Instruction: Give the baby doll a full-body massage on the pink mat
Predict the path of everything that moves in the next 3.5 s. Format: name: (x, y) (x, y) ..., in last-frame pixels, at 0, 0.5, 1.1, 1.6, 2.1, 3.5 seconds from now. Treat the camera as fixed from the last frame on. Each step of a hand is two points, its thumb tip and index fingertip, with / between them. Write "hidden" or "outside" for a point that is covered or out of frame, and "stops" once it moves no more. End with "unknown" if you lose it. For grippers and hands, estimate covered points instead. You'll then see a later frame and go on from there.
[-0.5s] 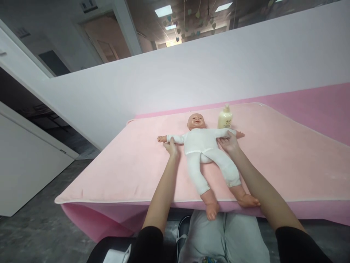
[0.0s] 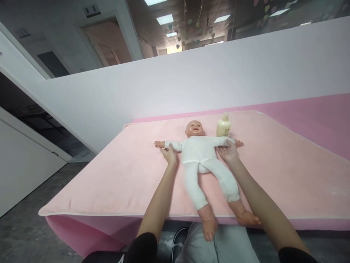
left hand: (170, 144)/(164, 144) (163, 145)/(164, 144) (164, 145)/(167, 144) stops
right hand: (225, 141)/(224, 141) (230, 141)/(226, 140) (233, 139)/(227, 138) (232, 139)/(226, 139) (231, 140)/(227, 140) (230, 142)/(226, 140)

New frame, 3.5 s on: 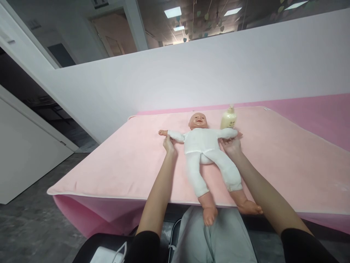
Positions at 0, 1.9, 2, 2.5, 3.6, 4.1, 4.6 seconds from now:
left hand: (168, 135)/(171, 134) (185, 138)/(168, 130) (185, 139)/(170, 129) (185, 141)/(187, 128) (186, 141)/(184, 128) (185, 140)/(179, 127) (183, 140)/(178, 132)
right hand: (234, 135)/(230, 133) (229, 129)/(238, 124) (227, 130)/(238, 123) (216, 139)/(211, 129) (216, 140)/(210, 129) (215, 138)/(215, 129) (219, 136)/(221, 129)

